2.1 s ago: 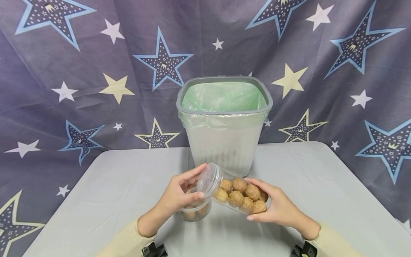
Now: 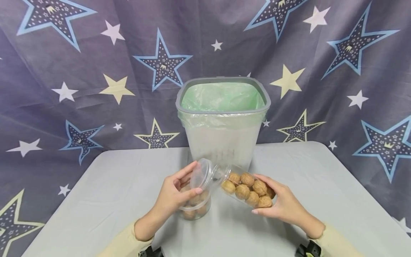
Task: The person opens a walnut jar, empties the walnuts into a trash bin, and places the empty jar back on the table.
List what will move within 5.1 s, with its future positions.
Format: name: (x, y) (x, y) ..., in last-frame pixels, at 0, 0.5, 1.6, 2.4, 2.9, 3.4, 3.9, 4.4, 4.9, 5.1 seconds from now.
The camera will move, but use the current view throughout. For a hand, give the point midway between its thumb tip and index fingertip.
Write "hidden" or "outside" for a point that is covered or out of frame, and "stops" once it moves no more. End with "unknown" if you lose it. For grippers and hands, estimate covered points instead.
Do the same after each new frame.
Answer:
tall clear plastic jar: (244, 187) (250, 180) (257, 172) (267, 162) (280, 151) (289, 143) (300, 128) (304, 109) (298, 96) (296, 91)
round clear plastic lid: (201, 176) (207, 188) (232, 240) (232, 237) stops
bunch of golden-brown walnuts: (249, 190) (255, 183) (263, 177) (274, 167) (286, 157) (295, 149) (306, 134) (309, 115) (304, 101) (303, 97)
left hand: (195, 176) (201, 187) (229, 233) (226, 230) (218, 207) (181, 144) (173, 110) (176, 100) (178, 96) (180, 95)
right hand: (248, 192) (255, 187) (264, 181) (275, 172) (286, 162) (297, 156) (308, 143) (310, 122) (306, 110) (304, 103)

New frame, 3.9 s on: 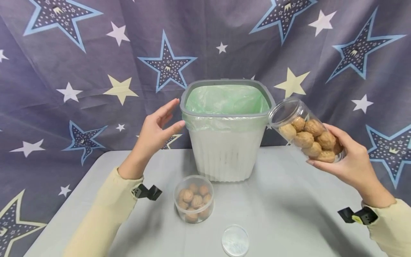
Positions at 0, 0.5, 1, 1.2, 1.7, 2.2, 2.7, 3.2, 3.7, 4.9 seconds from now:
tall clear plastic jar: (306, 132) (309, 112) (303, 100) (302, 95) (293, 90) (288, 86) (282, 84) (280, 77) (276, 75) (254, 81)
bunch of golden-brown walnuts: (311, 138) (315, 119) (310, 105) (309, 101) (299, 94) (294, 89) (286, 87) (284, 79) (279, 77) (255, 84)
left hand: (178, 111) (180, 102) (182, 98) stops
right hand: (313, 147) (316, 126) (312, 114) (310, 107) (301, 100) (297, 94) (291, 88) (290, 79) (285, 75) (265, 81)

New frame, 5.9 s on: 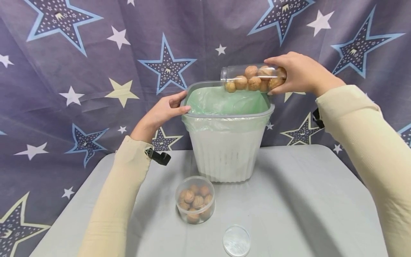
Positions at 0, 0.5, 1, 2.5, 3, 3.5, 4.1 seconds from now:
tall clear plastic jar: (254, 79) (255, 84) (258, 85) (258, 85) (259, 84) (256, 86) (255, 87)
bunch of golden-brown walnuts: (255, 81) (255, 86) (257, 88) (256, 90) (257, 89) (256, 90) (254, 92)

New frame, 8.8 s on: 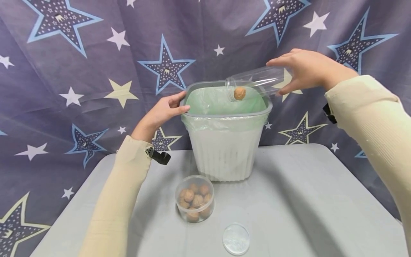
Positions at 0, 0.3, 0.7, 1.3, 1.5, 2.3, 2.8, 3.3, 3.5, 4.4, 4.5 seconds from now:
tall clear plastic jar: (258, 82) (259, 83) (259, 79) (262, 82) (262, 83) (257, 75) (260, 82) (267, 78) (271, 77) (289, 88) (289, 93)
right hand: (268, 81) (269, 81) (268, 78) (271, 80) (271, 82) (267, 76) (271, 80) (277, 79) (282, 80) (295, 101) (293, 106)

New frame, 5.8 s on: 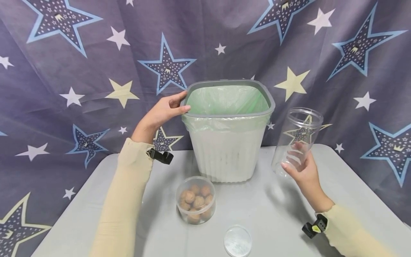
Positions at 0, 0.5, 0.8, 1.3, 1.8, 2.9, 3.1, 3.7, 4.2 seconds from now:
tall clear plastic jar: (296, 143) (278, 161) (272, 170) (266, 182) stops
right hand: (284, 153) (271, 170) (265, 175) (259, 187) (260, 190) (261, 190) (262, 190) (274, 186) (277, 184)

